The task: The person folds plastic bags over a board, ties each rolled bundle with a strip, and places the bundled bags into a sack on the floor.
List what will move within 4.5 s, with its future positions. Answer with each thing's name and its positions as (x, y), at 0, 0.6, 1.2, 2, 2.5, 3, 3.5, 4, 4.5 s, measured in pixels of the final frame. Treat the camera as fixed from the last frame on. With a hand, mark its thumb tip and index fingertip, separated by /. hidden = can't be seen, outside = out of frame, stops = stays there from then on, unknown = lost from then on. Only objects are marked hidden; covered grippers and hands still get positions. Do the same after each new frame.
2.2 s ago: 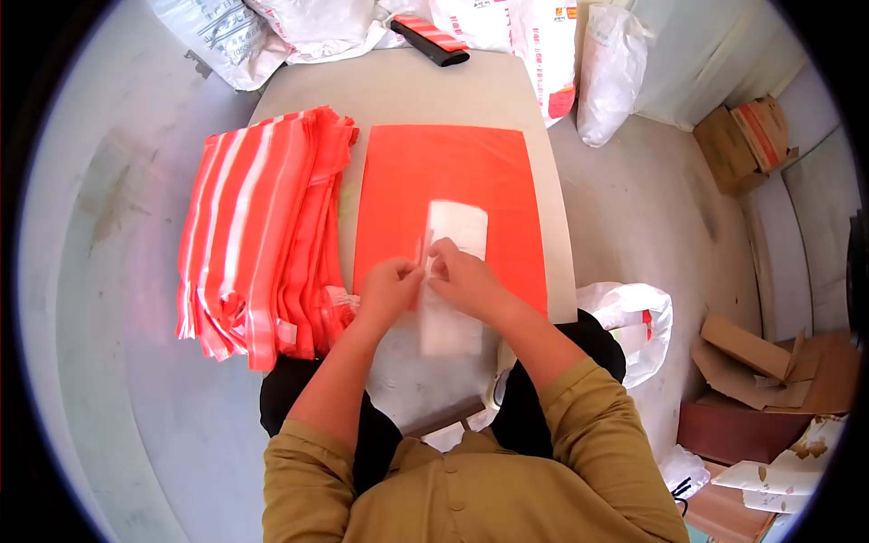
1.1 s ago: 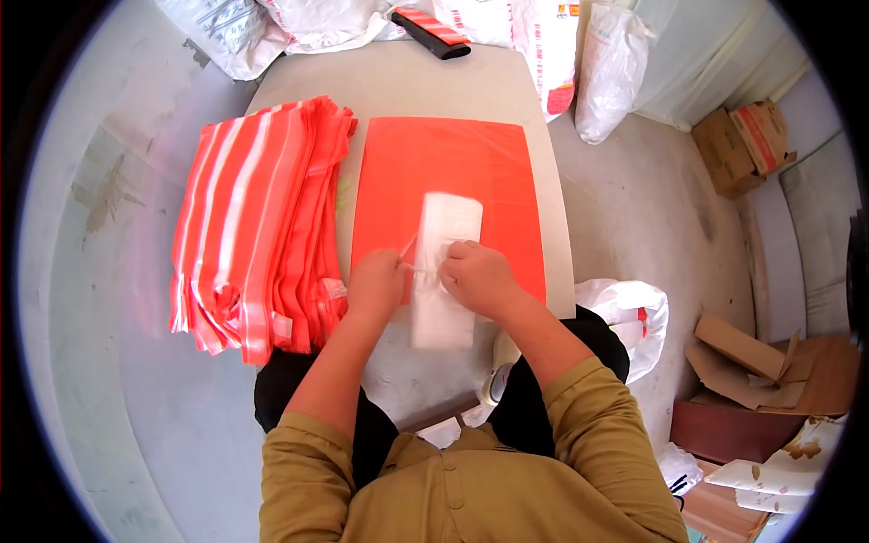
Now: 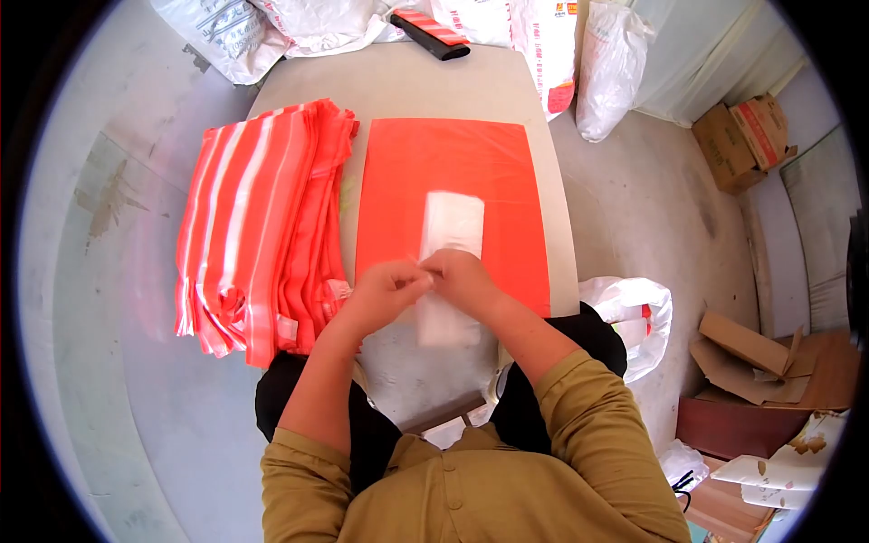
folded white plastic bag bundle: (451, 267) (454, 266) (455, 268) (453, 271) (450, 271) (429, 268) (434, 261) (446, 274) (468, 225)
thin white tying strip: (426, 273) (422, 251) (424, 264) (425, 276) (419, 261) (432, 267) (467, 243) (485, 228) (509, 209)
left hand: (422, 279)/(422, 283) (421, 262)/(419, 265) (417, 268)/(416, 267) (404, 257)/(398, 255) (428, 276)/(420, 257) (418, 262)/(409, 251) (433, 264)/(423, 239) (441, 284)/(437, 252) (389, 253)/(400, 242)
right hand: (424, 272)/(425, 272) (431, 269)/(433, 263) (433, 264)/(429, 258) (443, 292)/(441, 288) (467, 262)/(488, 222) (454, 259)/(462, 229) (448, 244)/(448, 231) (463, 221)/(456, 212) (494, 234)/(487, 210)

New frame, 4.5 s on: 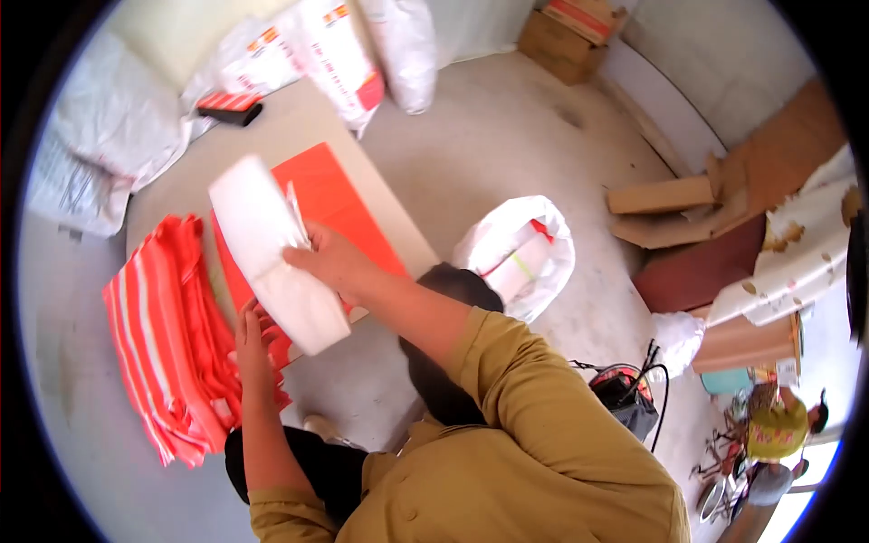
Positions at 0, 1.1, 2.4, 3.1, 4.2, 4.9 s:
folded white plastic bag bundle: (276, 255) (511, 261) (505, 258) (502, 260) hidden hidden
left hand: (248, 309)/(258, 296) (302, 340)/(283, 315) (303, 338)/(279, 317) (305, 339)/(288, 314) (169, 435)/(165, 428) (172, 417)/(149, 420)
right hand: (289, 250)/(283, 235) (498, 273)/(511, 273) (484, 268)/(496, 247) (506, 260)/(514, 241) (317, 344)/(298, 322) (313, 345)/(293, 324)

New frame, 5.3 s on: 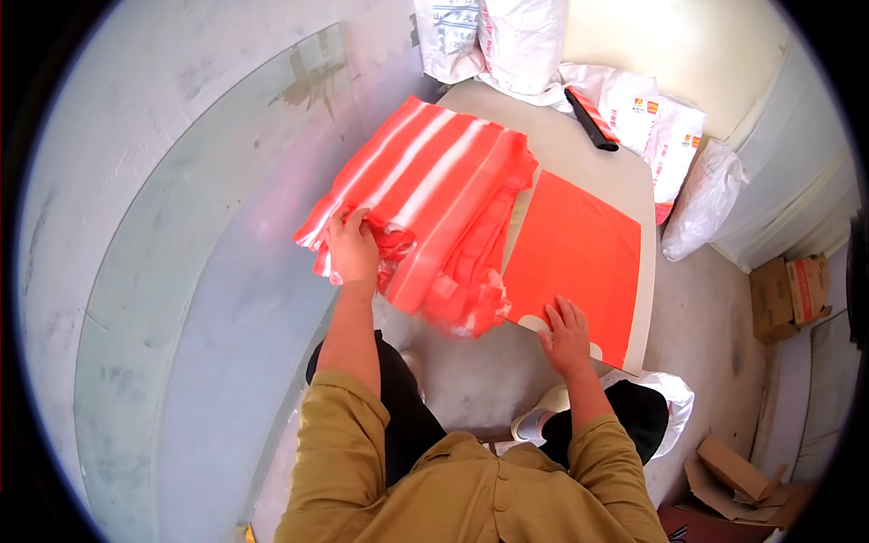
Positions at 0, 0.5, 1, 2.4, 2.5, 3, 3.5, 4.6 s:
red and white striped plastic bag: (414, 179) (421, 176) (441, 183) (445, 210) (450, 210) (507, 242) (570, 272) (576, 270)
left hand: (365, 226)/(364, 212) (371, 207)/(373, 204) (408, 215)/(412, 213) (390, 238)/(367, 221) (395, 240)/(369, 219) (472, 246)/(469, 228) (542, 276)/(542, 256) (540, 303)/(535, 263)
right hand: (543, 332)/(550, 306) (543, 332)/(551, 308) (517, 284)/(524, 261) (525, 270)/(519, 253) (528, 273)/(523, 257) (575, 312)/(573, 295) (622, 338)/(623, 325) (621, 348)/(619, 337)

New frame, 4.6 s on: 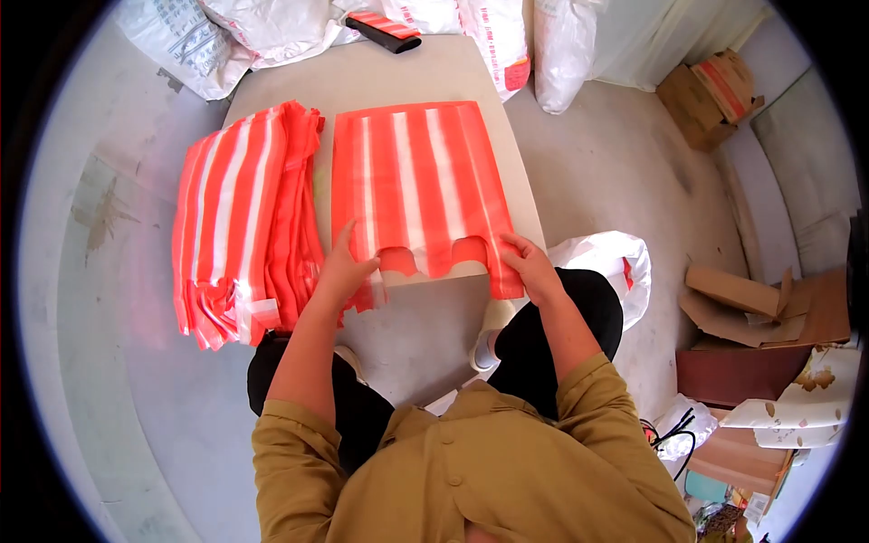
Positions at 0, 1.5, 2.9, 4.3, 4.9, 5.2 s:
red and white striped plastic bag: (418, 190) (423, 184) (423, 176) (423, 171) stops
left hand: (374, 259)/(351, 221) (411, 224)/(407, 219) (418, 228)/(414, 204) (417, 230)/(416, 214) (413, 221)/(410, 214) (410, 235)/(422, 215)
right hand: (503, 249)/(499, 236) (498, 209)/(492, 208) (453, 240)/(447, 235) (435, 214)/(437, 216) (444, 235)/(432, 227) (450, 229)/(433, 218)

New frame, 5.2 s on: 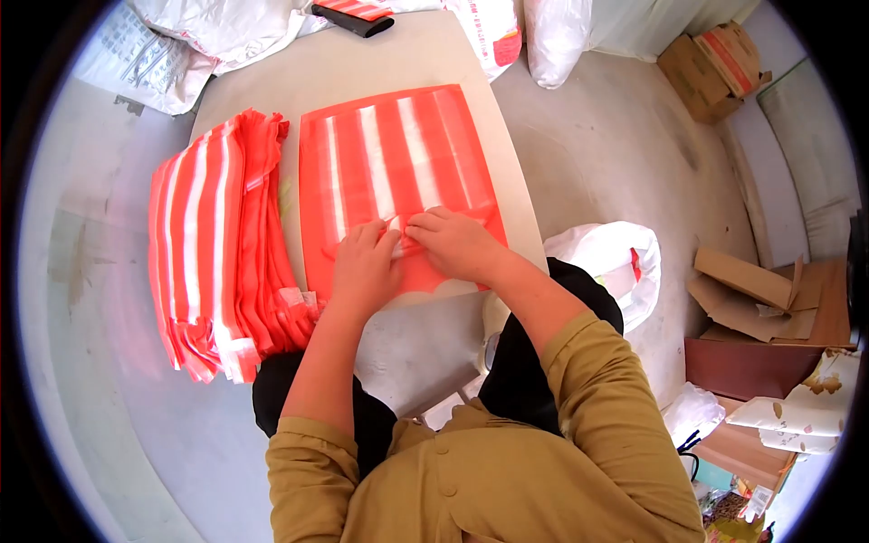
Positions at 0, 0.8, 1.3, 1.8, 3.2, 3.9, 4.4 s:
red and white striped plastic bag: (396, 174) (394, 176) (404, 214) (402, 210) stops
left hand: (385, 256)/(396, 232) (371, 251)/(388, 232) (364, 291)/(359, 278) (358, 262)/(349, 269) (352, 239)/(343, 249) (359, 270)/(352, 247) (343, 285)/(349, 248)
right hand: (432, 244)/(411, 233) (433, 242)/(412, 233) (451, 265)/(439, 265) (437, 242)/(432, 237) (474, 215)/(477, 211) (481, 233)/(476, 220) (502, 243)/(479, 219)

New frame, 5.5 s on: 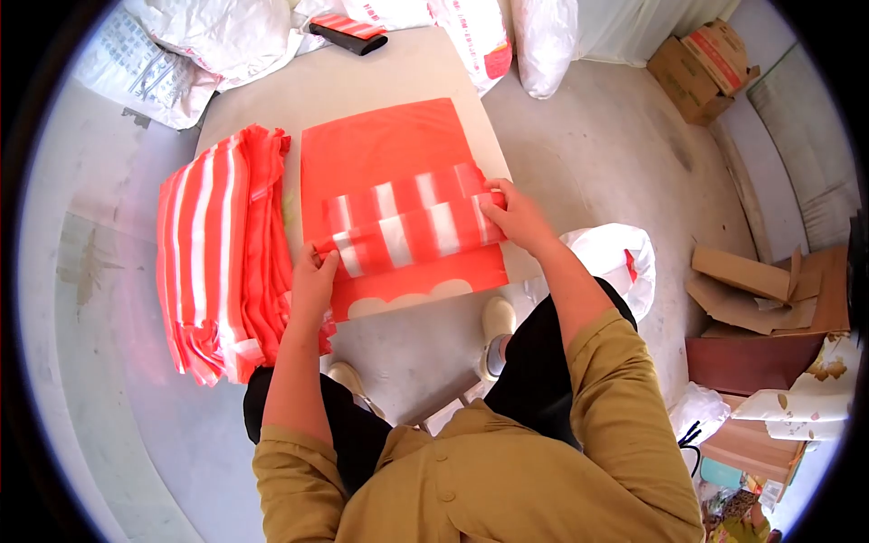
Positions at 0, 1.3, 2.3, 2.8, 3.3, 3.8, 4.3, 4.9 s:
red and white striped plastic bag: (410, 223) (408, 215) (409, 235) (418, 227) (417, 227) (404, 232) (409, 235) (393, 243)
left hand: (335, 252)/(330, 241) (361, 268)/(368, 234) (344, 250)/(338, 227) (387, 265)/(387, 226) (369, 258)/(381, 234) (366, 261)/(376, 237) (353, 271)/(363, 243) (244, 305)/(242, 291)
right hand: (485, 205)/(486, 186) (464, 241)/(436, 217) (463, 213)/(457, 189) (426, 243)/(400, 220) (445, 231)/(425, 217) (447, 253)/(418, 220) (415, 267)/(392, 231) (402, 291)/(387, 273)

